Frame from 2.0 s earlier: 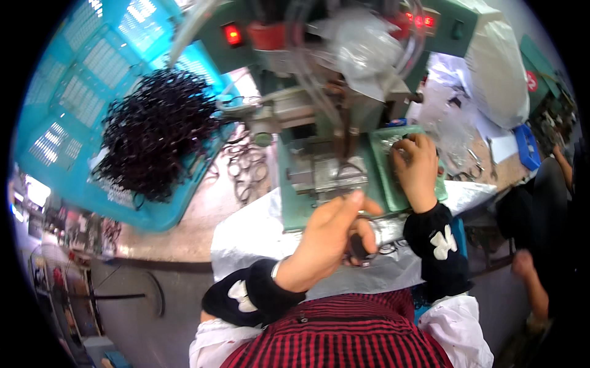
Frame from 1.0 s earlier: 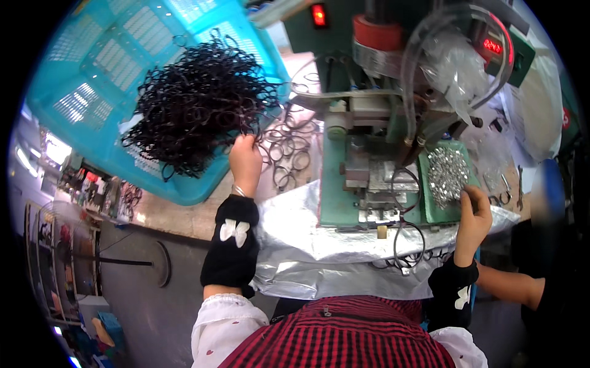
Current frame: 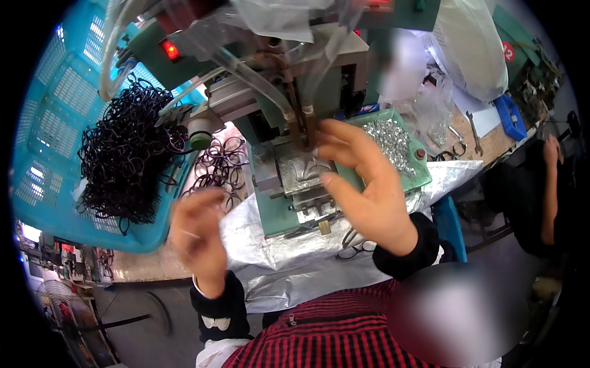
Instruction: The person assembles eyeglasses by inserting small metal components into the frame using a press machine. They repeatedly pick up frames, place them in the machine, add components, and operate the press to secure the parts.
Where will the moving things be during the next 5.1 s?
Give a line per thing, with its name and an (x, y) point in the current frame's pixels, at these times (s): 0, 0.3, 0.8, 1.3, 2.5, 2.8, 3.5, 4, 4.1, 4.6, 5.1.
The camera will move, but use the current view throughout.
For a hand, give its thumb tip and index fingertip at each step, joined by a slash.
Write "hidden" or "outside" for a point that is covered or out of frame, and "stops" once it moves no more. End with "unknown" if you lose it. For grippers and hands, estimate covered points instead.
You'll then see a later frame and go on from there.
dark eyeglass frame: (198, 230) (327, 213) (316, 207) hidden hidden hidden hidden hidden hidden hidden hidden
dark eyeglass frame: hidden hidden hidden hidden (177, 166) (296, 218) (327, 215) (327, 215) (327, 215) (327, 215) hidden
dark eyeglass frame: hidden hidden hidden hidden hidden hidden (190, 205) (199, 195) (188, 187) (218, 199) (156, 156)
left hand: (227, 216)/(226, 204) (319, 238)/(338, 227) (299, 244)/(319, 230) (188, 181)/(180, 186) (167, 179)/(159, 168) (289, 226)/(286, 225) (166, 265)/(161, 261) (199, 201)/(195, 200) (189, 199)/(186, 197) (214, 197)/(221, 195) (160, 158)/(161, 131)
right hand: (329, 174)/(324, 129) (384, 153)/(387, 146) (357, 147)/(353, 140) (346, 138)/(345, 128) (310, 157)/(317, 123) (354, 161)/(353, 140) (405, 147)/(404, 143) (399, 163)/(398, 156) (412, 174)/(413, 168) (317, 151)/(326, 120) (311, 170)/(322, 121)

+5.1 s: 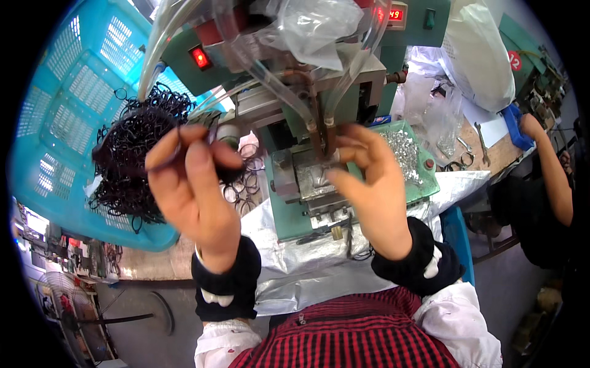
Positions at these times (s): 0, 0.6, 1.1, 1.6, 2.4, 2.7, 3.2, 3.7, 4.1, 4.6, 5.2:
dark eyeglass frame: (198, 152) (345, 216) (347, 218) (347, 218) (347, 218) hidden hidden hidden hidden hidden hidden
dark eyeglass frame: hidden hidden hidden (226, 184) (191, 169) (303, 214) (347, 218) (345, 217) (345, 217) (345, 217) hidden
dark eyeglass frame: hidden hidden hidden hidden hidden hidden hidden hidden (226, 170) (223, 190) (269, 207)
left hand: (199, 154)/(201, 129) (335, 203)/(355, 215) (176, 258)/(172, 255) (230, 191)/(234, 185) (195, 176)/(189, 160) (297, 221)/(295, 211) (336, 232)/(342, 227) (190, 215)/(189, 205) (233, 180)/(231, 178) (216, 190)/(220, 185) (279, 212)/(281, 196)
right hand: (333, 176)/(344, 131) (409, 156)/(408, 140) (395, 163)/(398, 160) (414, 174)/(416, 167) (334, 166)/(343, 133) (363, 163)/(370, 136) (417, 157)/(424, 144) (403, 156)/(401, 150) (416, 180)/(417, 173) (339, 160)/(347, 131) (349, 181)/(347, 148)

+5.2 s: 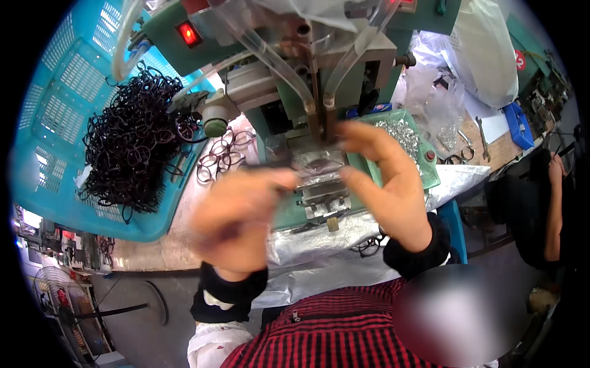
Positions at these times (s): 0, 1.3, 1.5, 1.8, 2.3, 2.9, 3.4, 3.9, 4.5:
dark eyeglass frame: (258, 198) (342, 209) (342, 209) (342, 209) hidden hidden hidden hidden hidden
dark eyeglass frame: hidden (222, 170) (214, 181) (222, 173) (188, 169) (343, 209) stops
dark eyeglass frame: hidden hidden hidden hidden hidden hidden hidden (205, 175) (227, 184)
left hand: (268, 203)/(271, 186) (237, 169)/(229, 174) (210, 171)/(209, 179) (215, 163)/(216, 170) (180, 175)/(178, 158) (334, 221)/(343, 219) (185, 272)/(182, 260) (214, 178)/(208, 185) (220, 183)/(220, 181)
right hand: (348, 170)/(346, 134) (396, 141)/(398, 134) (421, 169)/(421, 163) (362, 144)/(360, 135) (331, 152)/(341, 119) (411, 150)/(415, 136) (413, 149)/(410, 140) (409, 158)/(409, 149) (337, 151)/(348, 119)

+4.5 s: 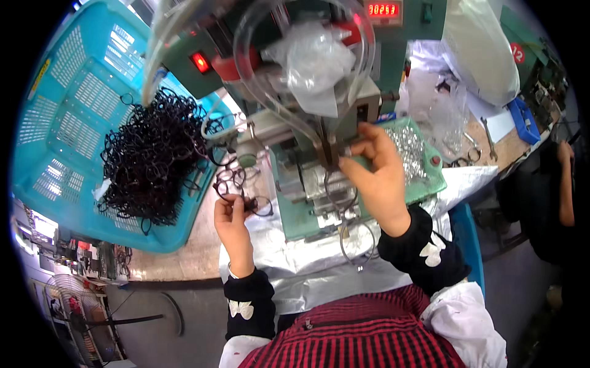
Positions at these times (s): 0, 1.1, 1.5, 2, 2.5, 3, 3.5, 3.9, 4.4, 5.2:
dark eyeglass frame: (242, 199) (349, 219) (350, 219) (350, 219) (350, 219) hidden hidden hidden hidden hidden
dark eyeglass frame: hidden (225, 198) (225, 198) (227, 202) (233, 201) (235, 155) (349, 218) stops
dark eyeglass frame: hidden hidden hidden hidden hidden hidden hidden hidden (234, 175) (236, 202)
left hand: (236, 198)/(236, 196) (339, 243)/(349, 233) (193, 211)/(191, 204) (226, 196)/(227, 199) (223, 200)/(224, 197) (234, 175)/(221, 154) (338, 227)/(346, 227) (257, 249)/(256, 242) (241, 182)/(233, 179) (227, 201)/(227, 199)
right hand: (343, 163)/(352, 133) (389, 156)/(386, 147) (412, 147)/(412, 141) (432, 162)/(430, 153) (342, 163)/(345, 140) (336, 176)/(347, 131) (400, 156)/(403, 151) (400, 156)/(401, 149) (403, 156)/(401, 149) (343, 164)/(350, 136)

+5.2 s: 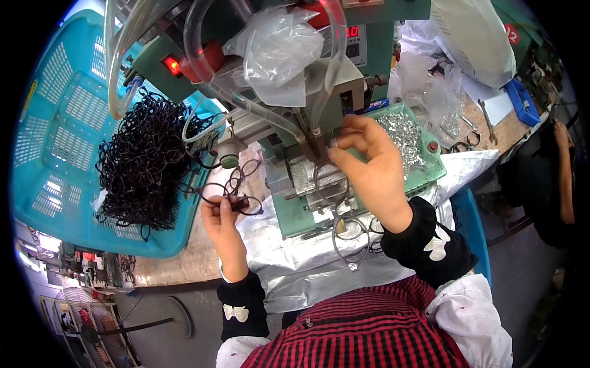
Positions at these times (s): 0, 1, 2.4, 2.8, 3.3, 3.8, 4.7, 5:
dark eyeglass frame: (230, 200) (337, 211) (341, 213) hidden hidden hidden hidden hidden
dark eyeglass frame: hidden hidden (242, 196) (193, 144) (343, 213) stops
bunch of dark eyeglass frames: hidden hidden hidden hidden hidden hidden (167, 149) (205, 158)
left hand: (221, 200)/(221, 197) (330, 230)/(343, 222) (243, 200)/(243, 192) (200, 165)/(191, 148) (331, 199)/(345, 210) (269, 211)/(270, 208) (171, 149)/(167, 150) (213, 160)/(210, 160)
right hand: (333, 154)/(339, 124) (344, 139)/(341, 135) (336, 150)/(339, 123) (329, 156)/(335, 118) (401, 150)/(402, 142) (415, 136)/(414, 132) (405, 166)/(403, 157) (341, 152)/(344, 123)

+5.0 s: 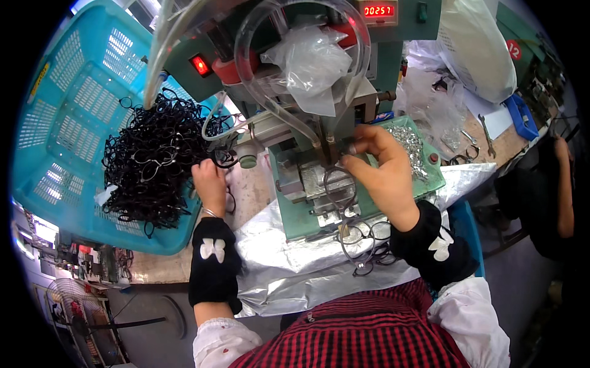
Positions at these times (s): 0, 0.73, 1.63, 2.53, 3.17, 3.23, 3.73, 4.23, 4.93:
bunch of dark eyeglass frames: (210, 161) (232, 186) stops
dark eyeglass frame: hidden (319, 237) (335, 216) (335, 216) (335, 216) (335, 216) hidden hidden hidden
dark eyeglass frame: hidden hidden hidden (210, 196) (247, 235) (284, 226) (347, 216) stops
left hand: (218, 163)/(215, 163) (311, 238)/(323, 230) (184, 249)/(181, 243) (211, 206)/(209, 205) (230, 261)/(221, 251) (285, 255)/(278, 250) (341, 230)/(345, 226) (179, 226)/(176, 219) (216, 186)/(214, 189)
right hand: (347, 160)/(350, 133) (393, 160)/(395, 150) (421, 145)/(419, 140) (358, 161)/(357, 145) (332, 183)/(339, 147) (344, 177)/(347, 148) (385, 157)/(386, 149) (407, 146)/(403, 140) (390, 173)/(386, 162)

